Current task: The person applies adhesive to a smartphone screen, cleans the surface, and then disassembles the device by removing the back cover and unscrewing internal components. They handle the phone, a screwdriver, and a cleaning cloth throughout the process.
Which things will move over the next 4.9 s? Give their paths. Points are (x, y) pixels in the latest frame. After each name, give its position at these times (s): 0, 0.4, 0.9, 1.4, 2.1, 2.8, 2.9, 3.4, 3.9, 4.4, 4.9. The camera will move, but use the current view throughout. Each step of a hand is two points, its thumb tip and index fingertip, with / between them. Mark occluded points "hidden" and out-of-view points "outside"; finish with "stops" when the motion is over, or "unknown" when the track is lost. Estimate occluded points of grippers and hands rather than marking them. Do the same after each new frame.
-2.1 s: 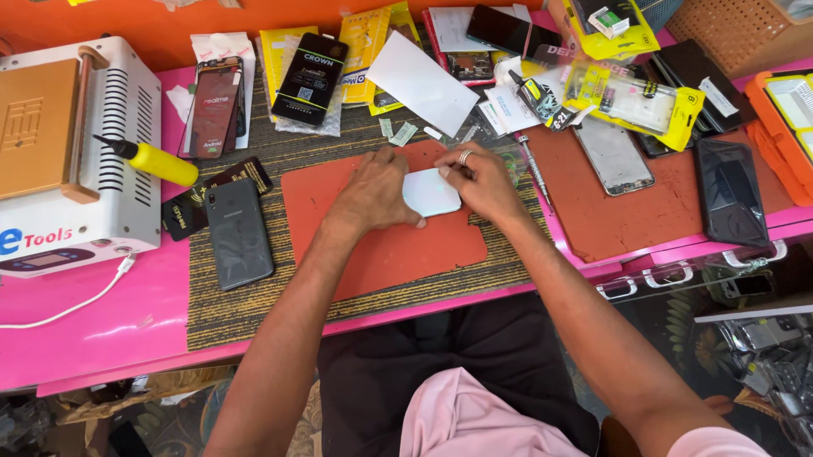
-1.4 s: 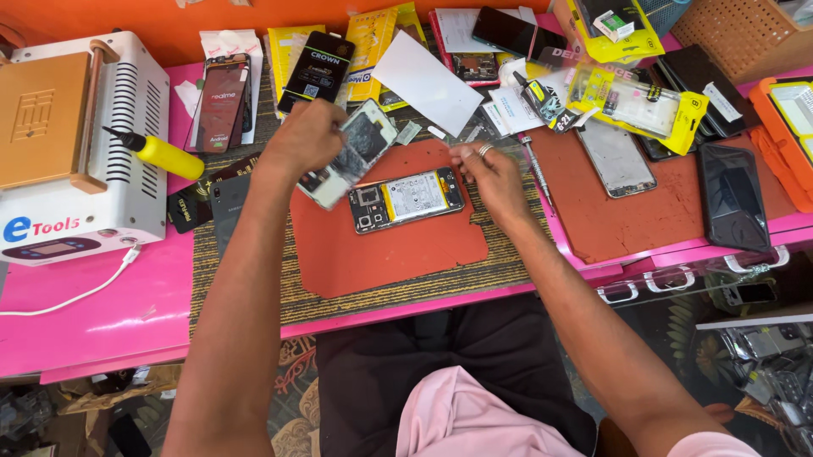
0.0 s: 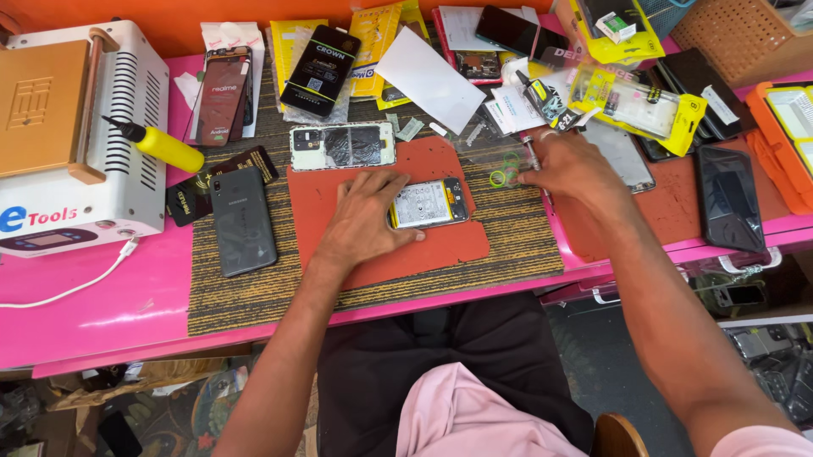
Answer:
silver precision screwdriver: (536, 168) (536, 165) (540, 153) (467, 163) (390, 181) hidden hidden hidden hidden (373, 187) (381, 156)
left hand: (417, 243)/(400, 177) (426, 227)/(409, 170) (501, 399)/(503, 383) (476, 413)/(481, 406) (381, 242)/(350, 155) (382, 243)/(351, 153) (381, 242)/(352, 153) (358, 224)/(359, 185) (359, 222)/(359, 198) (370, 223)/(370, 201) (376, 217)/(373, 201)
right hand: (527, 181)/(543, 154) (529, 175)/(545, 126) (548, 148)/(551, 119) (469, 168)/(468, 163) (397, 198)/(408, 185) (395, 197)/(410, 183) (393, 199)/(406, 185) (386, 195)/(380, 185) (367, 185)/(394, 170) (378, 187)/(368, 162) (377, 161)/(382, 115)

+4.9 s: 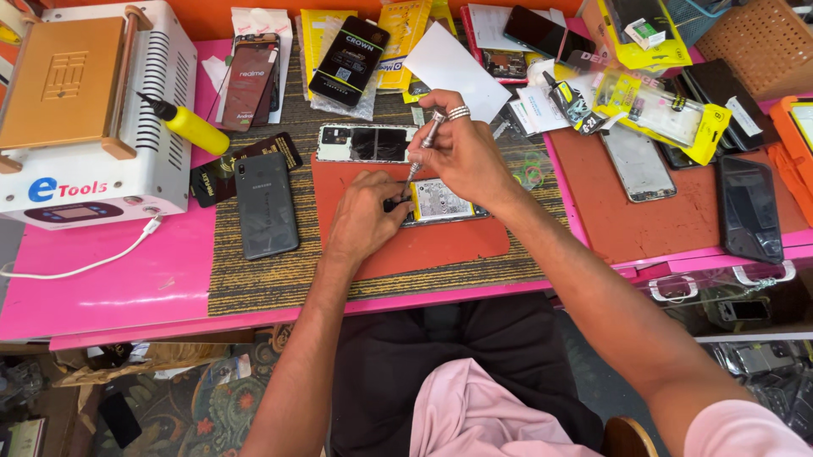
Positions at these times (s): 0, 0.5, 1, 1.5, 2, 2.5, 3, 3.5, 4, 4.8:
opened smartphone with exposed battery: (431, 202) (437, 203) (441, 178) (429, 171) stops
silver precision screwdriver: (424, 146) (488, 129) (486, 121) (433, 119) (416, 121) (422, 119) (412, 117) (421, 114) stops
left hand: (407, 208)/(405, 192) (421, 232)/(417, 170) (423, 205)/(409, 144) (395, 167)/(406, 150) (391, 166)/(409, 149) (391, 164)/(402, 148) (392, 163)/(403, 148) (378, 153)/(391, 138) (378, 153)/(391, 142) (383, 157)/(392, 145)
right hand: (414, 151)/(424, 105) (492, 108)/(510, 102) (490, 105)/(514, 90) (428, 113)/(450, 80) (410, 132)/(419, 86) (406, 132)/(430, 83) (405, 126)/(409, 82) (412, 128)/(430, 80) (406, 131)/(425, 83) (423, 127)/(439, 80)

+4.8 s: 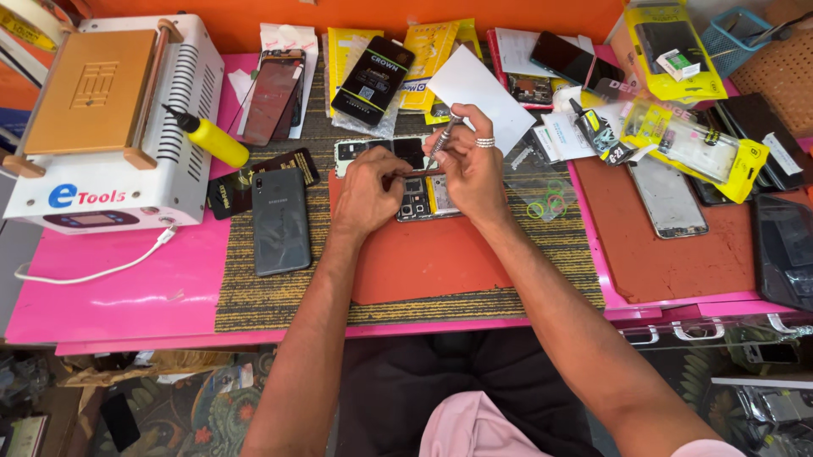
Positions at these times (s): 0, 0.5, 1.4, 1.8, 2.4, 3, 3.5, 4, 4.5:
silver precision screwdriver: (441, 142) (433, 141) (412, 145) (407, 134) (410, 141) (416, 140) (416, 139) (426, 132) (411, 144)
right hand: (438, 152)/(456, 108) (426, 153)/(452, 108) (402, 161)/(416, 115) (405, 150)/(406, 101) (406, 149)/(412, 100) (404, 159)/(425, 110) (408, 155)/(424, 106) (420, 143)/(445, 95) (407, 157)/(421, 111)

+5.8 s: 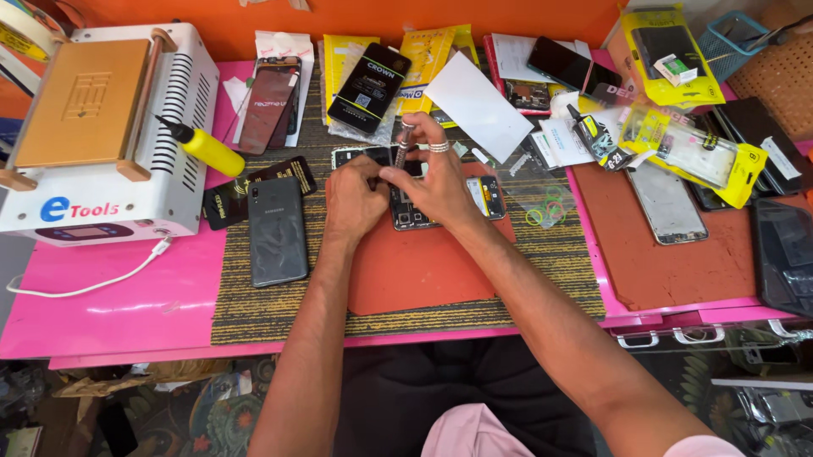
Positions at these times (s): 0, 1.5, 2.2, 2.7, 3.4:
silver precision screwdriver: (401, 151) (440, 141) (429, 155) (429, 170) (439, 175)
right hand: (388, 173)/(409, 122) (434, 156)/(451, 102) (425, 171)/(431, 120) (418, 193)/(431, 143) (442, 188)/(448, 133)

